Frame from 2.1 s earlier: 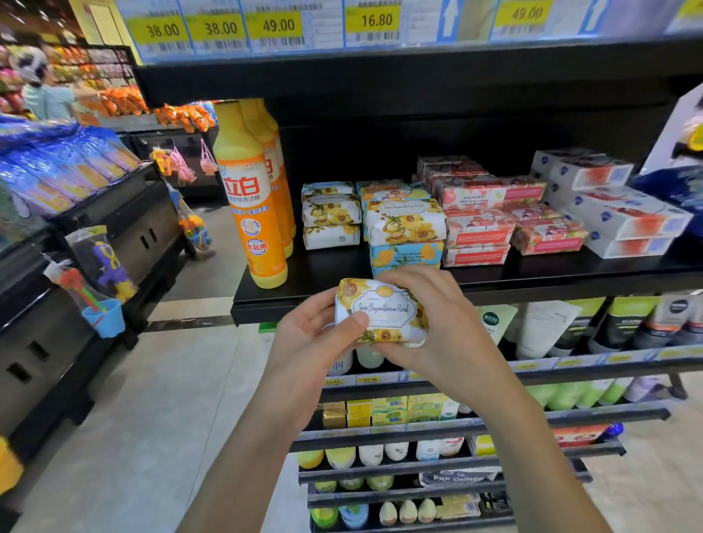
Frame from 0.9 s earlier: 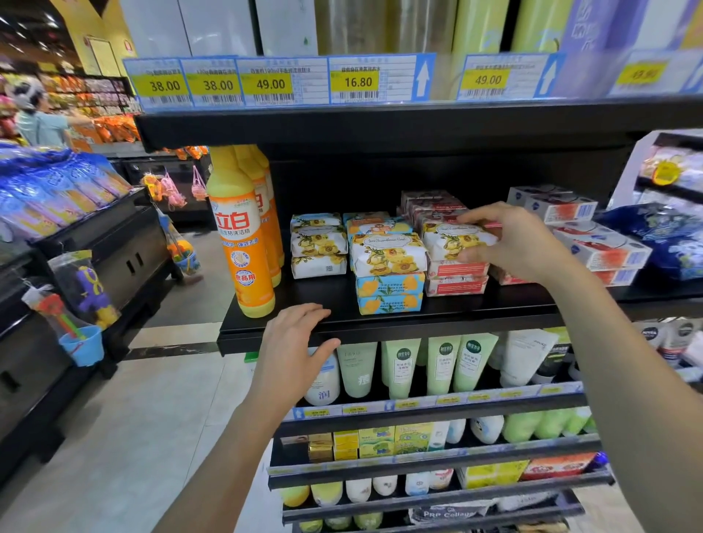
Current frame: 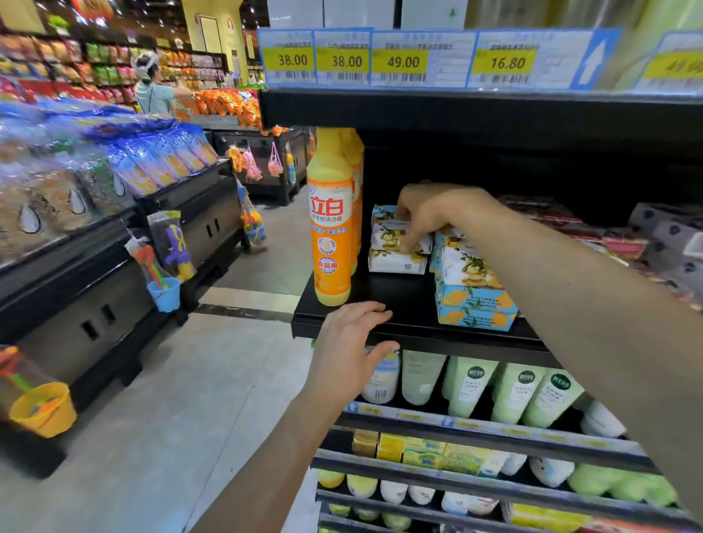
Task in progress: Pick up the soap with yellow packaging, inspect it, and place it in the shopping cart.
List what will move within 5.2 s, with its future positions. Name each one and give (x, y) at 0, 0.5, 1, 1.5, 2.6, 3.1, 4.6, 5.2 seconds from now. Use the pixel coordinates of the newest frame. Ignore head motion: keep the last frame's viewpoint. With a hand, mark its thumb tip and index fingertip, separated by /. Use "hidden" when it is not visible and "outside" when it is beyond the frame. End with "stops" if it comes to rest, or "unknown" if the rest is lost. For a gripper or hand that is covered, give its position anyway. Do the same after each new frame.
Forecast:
yellow floral soap bar: (400, 238) (398, 238) (398, 210) (413, 345) (417, 389) (440, 383) hidden outside
left hand: (394, 340)/(390, 307) (394, 338)/(390, 305) (394, 338)/(390, 305) (395, 341)/(393, 317) (385, 387)/(391, 387) (404, 382)/(411, 377) outside outside
right hand: (402, 252)/(405, 216) (397, 255)/(403, 220) (403, 235)/(403, 189) (414, 379)/(415, 306) (426, 376)/(444, 337) (447, 389)/(454, 367) unknown

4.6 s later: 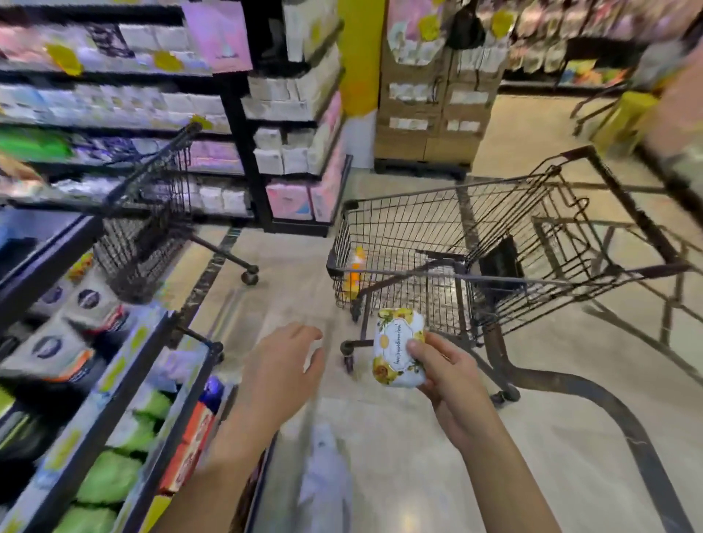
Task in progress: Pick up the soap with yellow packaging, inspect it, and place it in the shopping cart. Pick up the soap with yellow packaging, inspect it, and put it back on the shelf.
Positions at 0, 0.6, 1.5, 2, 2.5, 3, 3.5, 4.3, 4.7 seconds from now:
yellow floral soap bar: (399, 347) (380, 219) (371, 266) (367, 255) (375, 247) (390, 234) hidden hidden hidden
left hand: (318, 346)/(318, 341) (326, 233)/(325, 234) (341, 246)/(343, 246) (342, 238)/(342, 238) (323, 234)/(317, 232) (333, 417)/(323, 433) outside unknown
right hand: (408, 347)/(406, 336) (386, 226)/(387, 226) (373, 275)/(377, 273) (376, 262)/(379, 263) (366, 223)/(356, 220) (325, 343)/(309, 349) outside unknown

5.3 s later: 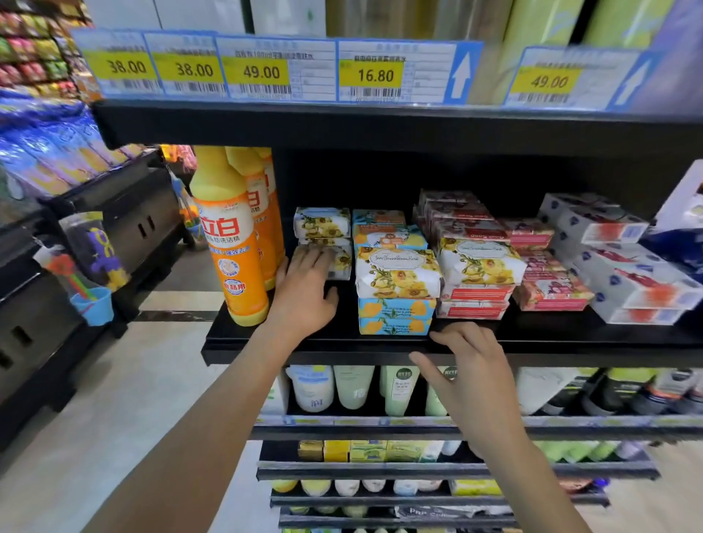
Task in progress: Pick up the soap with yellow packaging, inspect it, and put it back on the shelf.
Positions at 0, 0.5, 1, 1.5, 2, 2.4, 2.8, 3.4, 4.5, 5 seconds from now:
yellow floral soap bar: (327, 262) (329, 268) (330, 285) (318, 338) (363, 377) (382, 375) (381, 386) (389, 371) (381, 370) (380, 370)
left hand: (333, 287)/(329, 246) (334, 286)/(325, 254) (341, 299)/(315, 265) (329, 359)/(297, 308) (371, 415)/(361, 339) (372, 385)/(342, 341) (358, 401)/(354, 365) (356, 377)/(354, 358) (358, 387)/(345, 343) (358, 381)/(359, 356)
right hand: (418, 354)/(436, 340) (418, 355)/(434, 340) (417, 355)/(435, 340) (420, 358)/(429, 340) (384, 368)/(379, 335) (399, 373)/(398, 340) (403, 384)/(397, 357) (406, 389)/(408, 349) (390, 379)/(391, 350) (389, 409)/(399, 340)

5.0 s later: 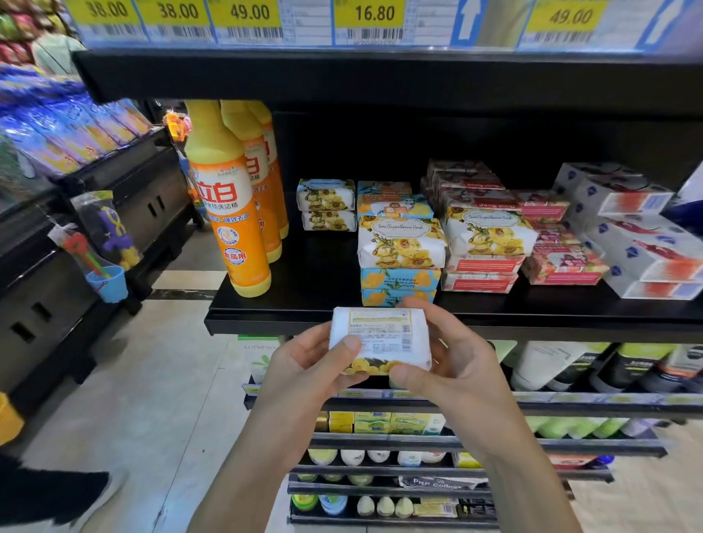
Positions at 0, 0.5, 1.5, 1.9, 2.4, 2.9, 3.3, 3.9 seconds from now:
yellow floral soap bar: (380, 340) (379, 345) (379, 341) (378, 343) (375, 345) (381, 347) (448, 329) (484, 308)
left hand: (358, 350)/(361, 327) (361, 362)/(349, 323) (365, 341)/(350, 326) (363, 348)/(348, 317) (343, 337)/(345, 321) (367, 354)/(352, 322) (353, 323)/(350, 300) (345, 334)/(335, 299)
right hand: (389, 378)/(401, 311) (399, 344)/(391, 320) (393, 365)/(399, 316) (392, 345)/(394, 321) (383, 376)/(397, 314) (369, 394)/(393, 306) (434, 367)/(459, 296) (475, 333)/(506, 274)

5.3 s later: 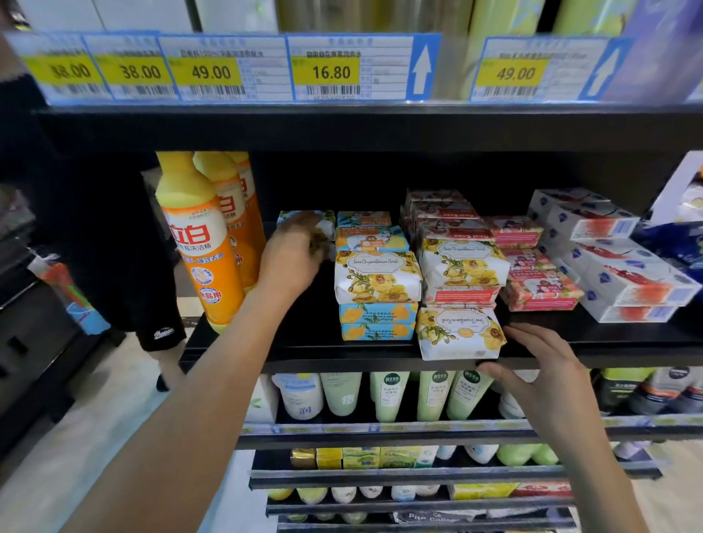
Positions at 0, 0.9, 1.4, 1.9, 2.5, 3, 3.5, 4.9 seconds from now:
yellow floral soap bar: (306, 225) (314, 216) (326, 195) (317, 319) (321, 403) (334, 413) (345, 421) (353, 412)
left hand: (318, 250)/(318, 218) (324, 229)/(309, 202) (344, 218)/(317, 170) (350, 360)/(323, 275) (352, 431)/(313, 333) (332, 417)/(311, 366) (319, 412)/(337, 389) (333, 406)/(344, 378)
right hand: (481, 373)/(505, 334) (483, 371)/(503, 335) (482, 369)/(504, 333) (474, 374)/(475, 349) (368, 388)/(365, 351) (360, 401)/(366, 365) (373, 437)/(379, 378) (372, 456)/(383, 367)

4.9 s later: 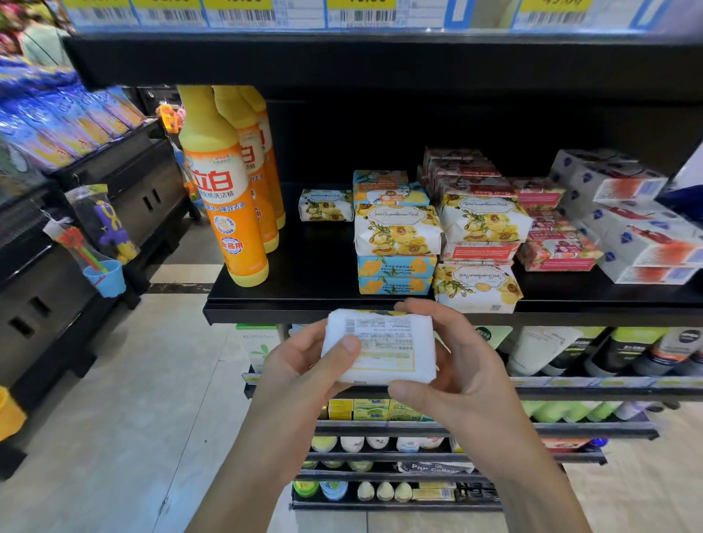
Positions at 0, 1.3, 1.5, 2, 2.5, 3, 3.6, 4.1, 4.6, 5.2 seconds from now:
yellow floral soap bar: (379, 346) (388, 341) (387, 342) (388, 349) (392, 345) (414, 340) (485, 281) (481, 269) stops
left hand: (355, 347)/(364, 325) (369, 344)/(364, 332) (369, 350)/(357, 326) (380, 363)/(355, 316) (359, 352)/(368, 333) (393, 353)/(386, 317) (356, 316)/(338, 275) (358, 314)/(335, 284) (360, 314)/(335, 283) (334, 256)/(331, 224)
right hand: (391, 394)/(403, 314) (401, 369)/(411, 319) (400, 369)/(408, 317) (410, 363)/(406, 327) (407, 392)/(418, 317) (407, 385)/(432, 311) (480, 309)/(503, 251) (478, 288)/(520, 247) (531, 308)/(541, 272) (507, 326)/(527, 293)

